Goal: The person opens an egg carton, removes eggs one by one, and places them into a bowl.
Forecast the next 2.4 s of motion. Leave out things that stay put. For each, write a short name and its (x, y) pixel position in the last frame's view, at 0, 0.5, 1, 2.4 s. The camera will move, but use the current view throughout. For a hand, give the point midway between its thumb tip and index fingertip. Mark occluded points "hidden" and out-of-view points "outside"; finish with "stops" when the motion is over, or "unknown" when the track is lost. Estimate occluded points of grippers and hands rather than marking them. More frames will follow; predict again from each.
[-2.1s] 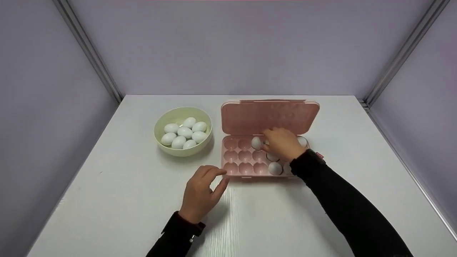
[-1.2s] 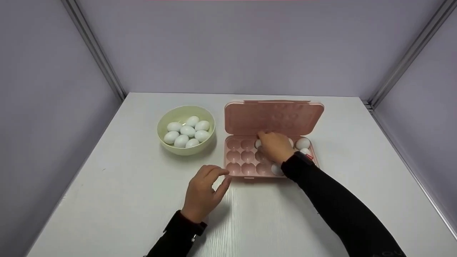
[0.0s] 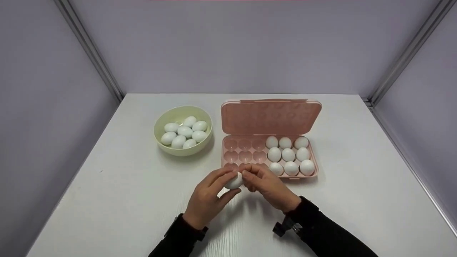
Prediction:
white egg: (233, 181) (226, 176) (203, 162) (186, 139)
left hand: (237, 182) (230, 177) (205, 162) (187, 138)

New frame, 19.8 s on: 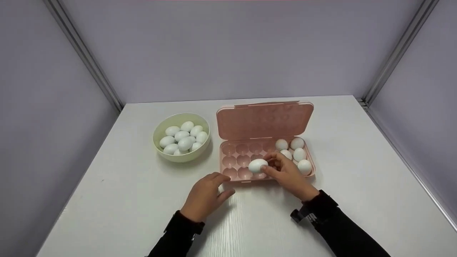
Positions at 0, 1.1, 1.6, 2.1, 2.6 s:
white egg: (258, 166) (256, 178) (256, 181) (254, 183) (249, 180)
left hand: (231, 186) (250, 178) (258, 182) (258, 183) (251, 181)
right hand: (261, 164) (258, 176) (257, 178) stops

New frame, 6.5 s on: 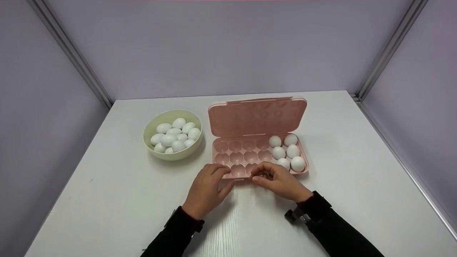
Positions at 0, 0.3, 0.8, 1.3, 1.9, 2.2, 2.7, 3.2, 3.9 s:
white egg: (283, 164) (283, 164) (283, 164) (283, 164) (283, 164) (283, 164) (283, 164) (282, 164) (261, 171)

